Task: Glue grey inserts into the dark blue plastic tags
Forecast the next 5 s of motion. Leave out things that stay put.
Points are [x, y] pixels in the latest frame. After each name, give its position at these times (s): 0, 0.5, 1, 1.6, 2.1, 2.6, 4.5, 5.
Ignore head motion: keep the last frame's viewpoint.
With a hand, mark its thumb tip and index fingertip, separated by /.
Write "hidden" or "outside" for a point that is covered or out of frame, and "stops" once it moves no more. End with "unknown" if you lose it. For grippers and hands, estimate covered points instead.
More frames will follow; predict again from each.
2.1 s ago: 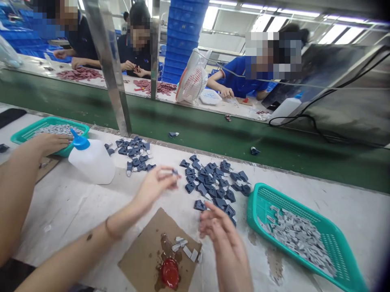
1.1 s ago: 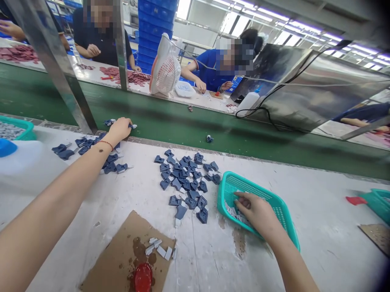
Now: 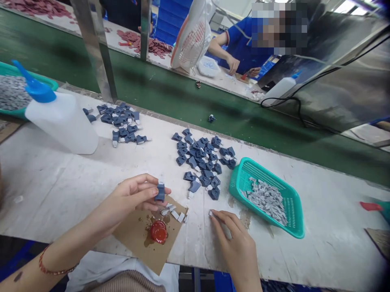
dark blue plastic tag: [160, 191] [135, 213] [120, 219] [113, 216] [129, 223] [127, 227] hidden hidden
small grey insert: [211, 213] [168, 231] [154, 232] [158, 232] [162, 227] [151, 226] hidden hidden
left hand: [162, 187]/[161, 188] [142, 212]/[143, 202] [139, 225]/[131, 218] [134, 210]/[144, 205] [147, 223]/[151, 216] [148, 228]/[153, 217] [153, 87]/[149, 83] [142, 82]/[138, 81]
right hand: [215, 217]/[211, 214] [174, 235]/[169, 232] [162, 236]/[155, 239] [163, 236]/[156, 239] [165, 229]/[164, 233] [154, 228]/[149, 230] [261, 202]/[251, 196] [244, 181]/[237, 181]

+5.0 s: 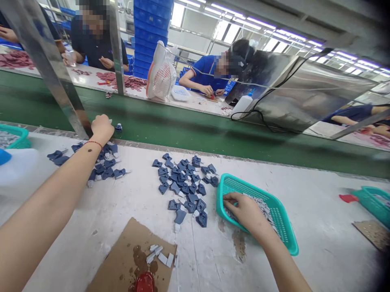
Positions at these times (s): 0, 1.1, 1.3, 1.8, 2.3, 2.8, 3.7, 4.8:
dark blue plastic tag: [118, 127] [109, 253] [107, 269] [103, 281] [88, 291] outside outside outside
small grey insert: hidden [200, 243] [202, 248] [202, 247] outside outside outside outside
left hand: [116, 118]/[113, 117] [117, 232]/[129, 226] [109, 251]/[125, 238] [113, 261]/[123, 248] [104, 273]/[115, 257] [112, 284]/[114, 276] [111, 285]/[112, 275] outside
right hand: [225, 200]/[220, 200] [207, 249]/[204, 247] [207, 258]/[204, 252] [204, 251]/[204, 247] outside outside outside outside

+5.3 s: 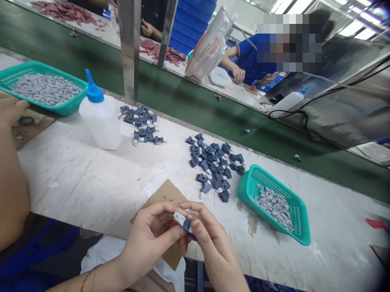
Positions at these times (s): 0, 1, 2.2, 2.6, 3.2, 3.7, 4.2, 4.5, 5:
dark blue plastic tag: [185, 224] [184, 104] [175, 93] [175, 93] [175, 93] [175, 93] [175, 93] [175, 93] hidden
dark blue plastic tag: [246, 131] [246, 131] [239, 114] [256, 109] [206, 175] [157, 196] [157, 208] [154, 208] [157, 214]
small grey insert: hidden hidden hidden [237, 224] [233, 222] [182, 227] [178, 232] [180, 233] [182, 231]
left hand: [188, 223]/[188, 218] [175, 103]/[173, 102] [228, 122]/[226, 118] [222, 118]/[221, 117] [204, 183]/[202, 172] [162, 198]/[157, 197] [154, 197]/[158, 207] [156, 199]/[159, 200] [158, 205]/[165, 203]
right hand: [196, 214]/[181, 206] [247, 175]/[248, 176] unknown

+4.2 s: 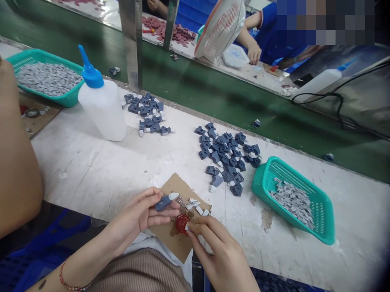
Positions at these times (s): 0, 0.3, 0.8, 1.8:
dark blue plastic tag: [165, 202] [162, 202] [165, 208] [197, 219]
small grey insert: [187, 226] [190, 227] [192, 226] [209, 221]
left hand: [161, 191]/[166, 200] [164, 192]/[167, 194] [166, 198]/[174, 197] [197, 222]/[191, 215]
right hand: [195, 229]/[187, 230] [196, 230]/[187, 232] [198, 230]/[190, 232] [211, 223]/[209, 221]

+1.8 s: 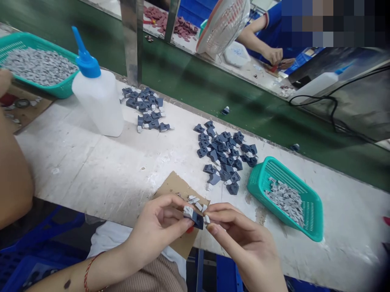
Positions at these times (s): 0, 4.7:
white glue bottle with blue nozzle: [99, 100] outside
left hand: [195, 220]/[189, 213] outside/[165, 264]
right hand: [209, 221]/[207, 220] outside/[133, 249]

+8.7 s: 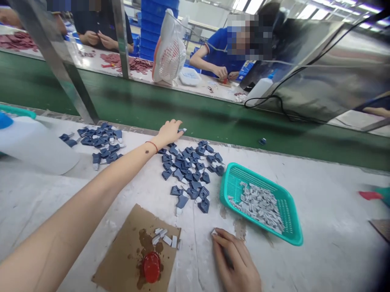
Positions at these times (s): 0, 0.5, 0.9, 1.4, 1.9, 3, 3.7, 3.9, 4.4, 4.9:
dark blue plastic tag: [181, 131] [171, 117] [158, 165] [135, 213] [125, 224] [126, 254] [142, 245] [142, 244] [144, 243] [150, 219]
small grey insert: [214, 232] [214, 232] [206, 238] [208, 239] [190, 246] [156, 266] [126, 261] [127, 260] hidden hidden
left hand: [183, 131]/[182, 125] [174, 123]/[175, 120] [159, 166]/[158, 160] [134, 220]/[134, 209] [121, 234]/[122, 227] [109, 251]/[112, 247] [123, 262]/[123, 247] [123, 260]/[122, 248] [130, 257]/[129, 242] [151, 227]/[153, 213]
right hand: [216, 245]/[212, 239] [215, 241]/[212, 233] [212, 246]/[206, 239] [210, 246]/[210, 239] [191, 251]/[192, 246] [154, 267]/[157, 261] [129, 268]/[126, 269] [130, 266]/[127, 269] [128, 244]/[132, 230] [156, 220]/[149, 212]

